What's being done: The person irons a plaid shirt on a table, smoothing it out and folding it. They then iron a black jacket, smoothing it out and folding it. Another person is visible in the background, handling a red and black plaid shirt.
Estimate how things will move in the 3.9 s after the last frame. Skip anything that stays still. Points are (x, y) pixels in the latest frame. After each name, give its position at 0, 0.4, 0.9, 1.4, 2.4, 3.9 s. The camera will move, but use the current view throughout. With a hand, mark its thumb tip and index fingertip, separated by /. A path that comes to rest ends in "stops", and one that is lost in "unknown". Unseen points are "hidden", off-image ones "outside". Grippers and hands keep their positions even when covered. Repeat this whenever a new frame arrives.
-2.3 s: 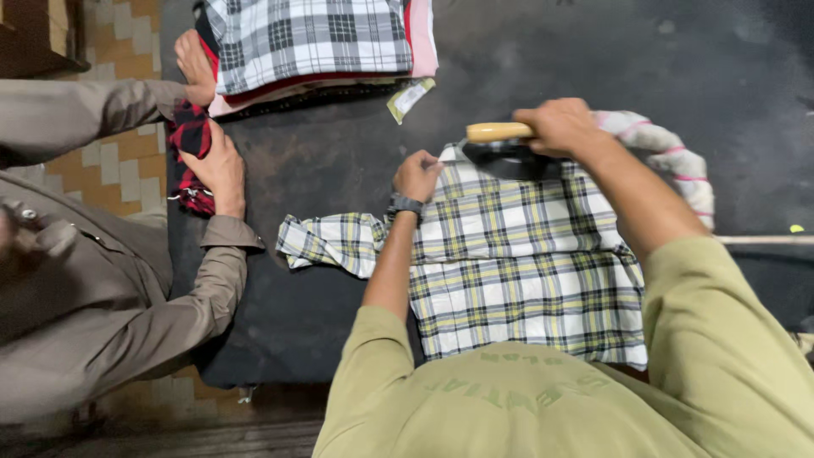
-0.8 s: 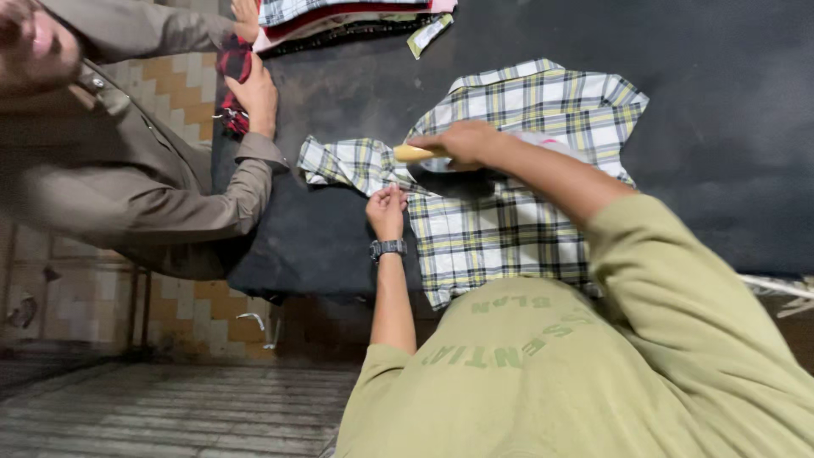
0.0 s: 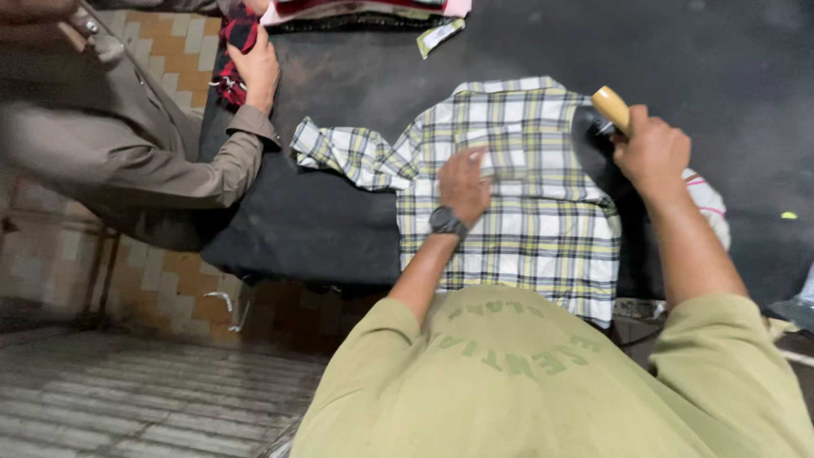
black steam iron with wooden handle: (610, 142) (613, 138) (464, 164) (472, 169) (791, 154) (791, 154)
left hand: (488, 179)/(487, 152) (456, 191)/(462, 181) (382, 159)/(361, 150) (353, 160)/(328, 161) (458, 163)/(463, 145) (422, 141)/(420, 135)
right hand: (616, 136)/(636, 122) (610, 126)/(636, 116) (466, 180)/(464, 143) (485, 183)/(478, 143) (687, 148)/(630, 145) (630, 134)/(626, 136)

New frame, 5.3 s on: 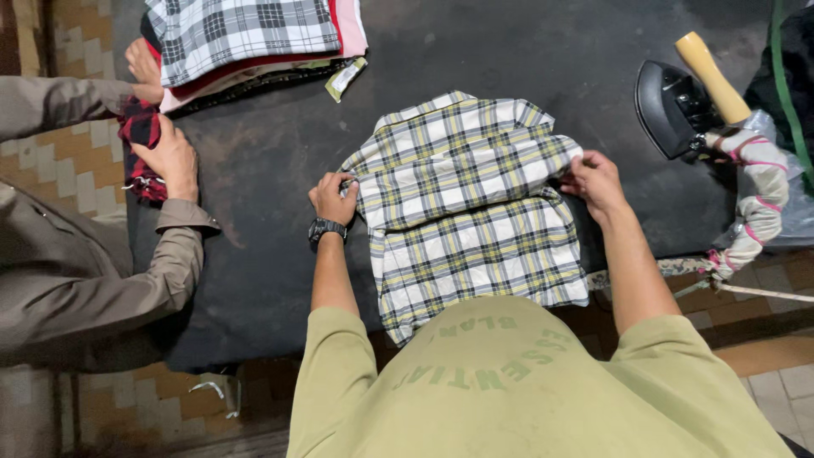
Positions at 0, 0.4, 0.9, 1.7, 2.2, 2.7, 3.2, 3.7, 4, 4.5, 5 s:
white and yellow plaid shirt: (471, 210) (470, 211) (468, 212) (464, 206) (460, 205) (453, 208) (458, 218) (455, 200) (460, 213) stops
black steam iron with wooden handle: (684, 102) (684, 102) (684, 102) (684, 102) (684, 102) (658, 119) (469, 164) (346, 196) (444, 227) (562, 147) (480, 175)
left hand: (358, 182)/(352, 177) (357, 182)/(351, 177) (357, 182)/(352, 176) (352, 178)/(350, 176) (352, 179)/(346, 176) (387, 251)/(369, 245) (381, 258)/(367, 252) (377, 260)/(367, 257) (365, 262)/(340, 259) stops
right hand: (569, 156)/(567, 158) (577, 159)/(587, 158) (550, 146)/(545, 155) (536, 164)/(555, 129) (610, 126)/(637, 110) (619, 106)/(625, 97) (475, 159)/(461, 134) (348, 194)/(313, 177) (448, 214)/(416, 195) (561, 145)/(549, 111) (479, 174)/(459, 145)

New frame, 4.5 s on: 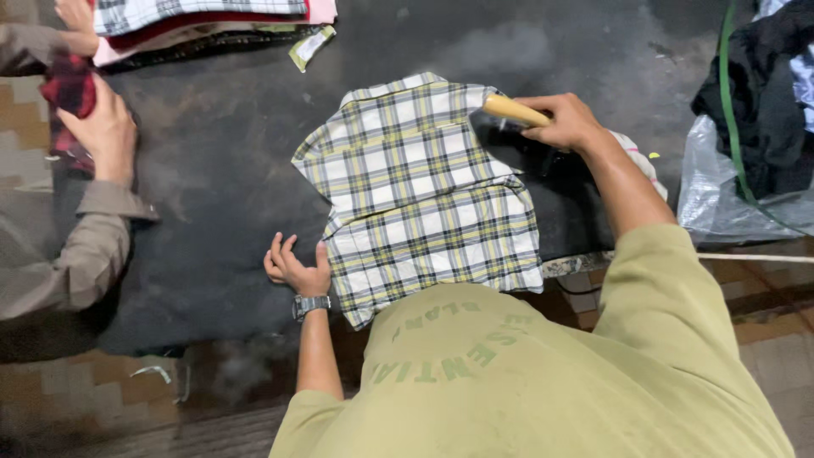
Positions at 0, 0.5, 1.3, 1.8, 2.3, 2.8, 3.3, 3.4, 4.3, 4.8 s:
white and yellow plaid shirt: (420, 197) (420, 197) (427, 193) (421, 189) (420, 189) (420, 194) (420, 194) (420, 194) (420, 194) (399, 134)
black steam iron with wooden handle: (524, 137) (444, 160) (596, 105) (596, 105) (596, 105) (528, 106) (381, 174) (418, 163) (593, 107) (593, 107)
left hand: (322, 242)/(295, 238) (322, 241)/(296, 235) (359, 228)/(334, 214) (396, 154)/(364, 121) (397, 172)/(377, 145) (294, 215)/(282, 204) (290, 222)/(275, 208) (293, 244)/(279, 229) (338, 313)/(359, 286) (289, 130)/(293, 142)
right hand: (524, 136)/(514, 101) (443, 159)/(425, 128) (512, 161)/(530, 160) (442, 184)/(445, 175) (419, 159)/(430, 127) (529, 114)/(534, 84) (395, 168)/(351, 146) (425, 164)/(390, 131) (542, 236)/(521, 226) (503, 100)/(502, 93)

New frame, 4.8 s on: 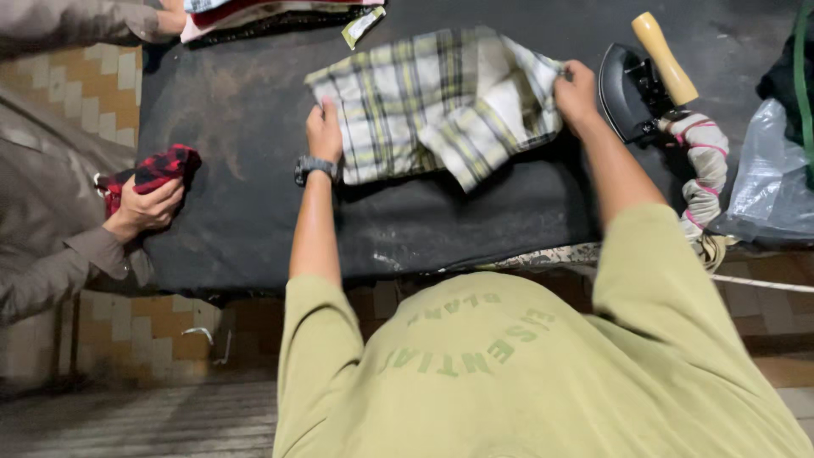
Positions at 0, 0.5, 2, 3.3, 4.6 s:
white and yellow plaid shirt: (439, 112) (448, 118) (454, 137) stops
black steam iron with wooden handle: (642, 85) (642, 85) (642, 85) (384, 100) (529, 145)
left hand: (335, 97)/(338, 111) (358, 149)/(357, 166) (344, 98)/(335, 97) (369, 198)/(376, 201) (363, 196)/(370, 196)
right hand: (544, 74)/(543, 67) (544, 111)/(550, 124) (555, 78)/(573, 68) (391, 103)/(351, 72) (542, 150)/(522, 110)

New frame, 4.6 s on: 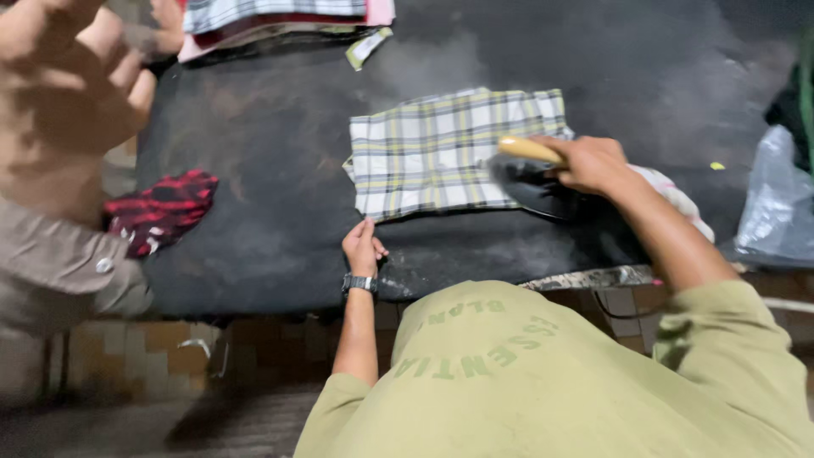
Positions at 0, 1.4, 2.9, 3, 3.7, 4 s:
white and yellow plaid shirt: (460, 155) (463, 150) (463, 150) (463, 150) (426, 77) (456, 63)
black steam iron with wooden handle: (541, 172) (393, 214) (632, 109) (641, 113) stops
left hand: (370, 218)/(376, 217) (320, 233)/(333, 232) (410, 206)/(420, 211) (396, 207)/(406, 210) (484, 191)/(427, 165) (399, 161)/(407, 127)
right hand: (553, 177)/(533, 136) (408, 203)/(361, 187) (597, 111)/(624, 98) (545, 137)/(563, 119) (441, 37)/(426, 42) (550, 59)/(543, 45)

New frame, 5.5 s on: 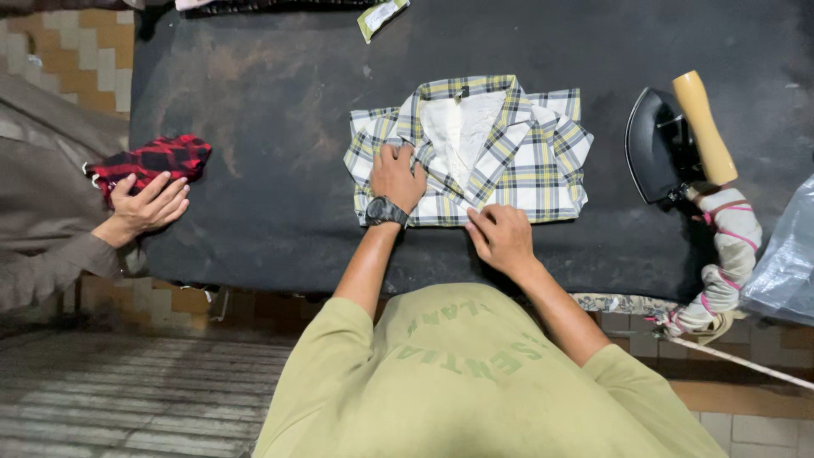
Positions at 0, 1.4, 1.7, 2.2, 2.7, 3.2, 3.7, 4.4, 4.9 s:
black steam iron with wooden handle: (674, 140) (572, 163) (578, 125) (575, 118) (578, 116) (564, 91) (483, 120) (465, 116) (493, 131)
left hand: (419, 161)/(411, 147) (503, 87)/(508, 73) (506, 94)/(514, 87) (511, 100)/(508, 87) (509, 89)/(503, 55) (392, 226)/(381, 211) (376, 218)/(368, 211) (378, 218)/(371, 213) (370, 201)/(365, 193)
right hand: (469, 226)/(469, 213) (585, 173)/(603, 160) (585, 139)/(614, 125) (586, 123)/(616, 119) (586, 121)/(614, 118) (571, 100)/(597, 92) (487, 127)/(497, 110) (463, 118)/(468, 91) (500, 129)/(521, 109)

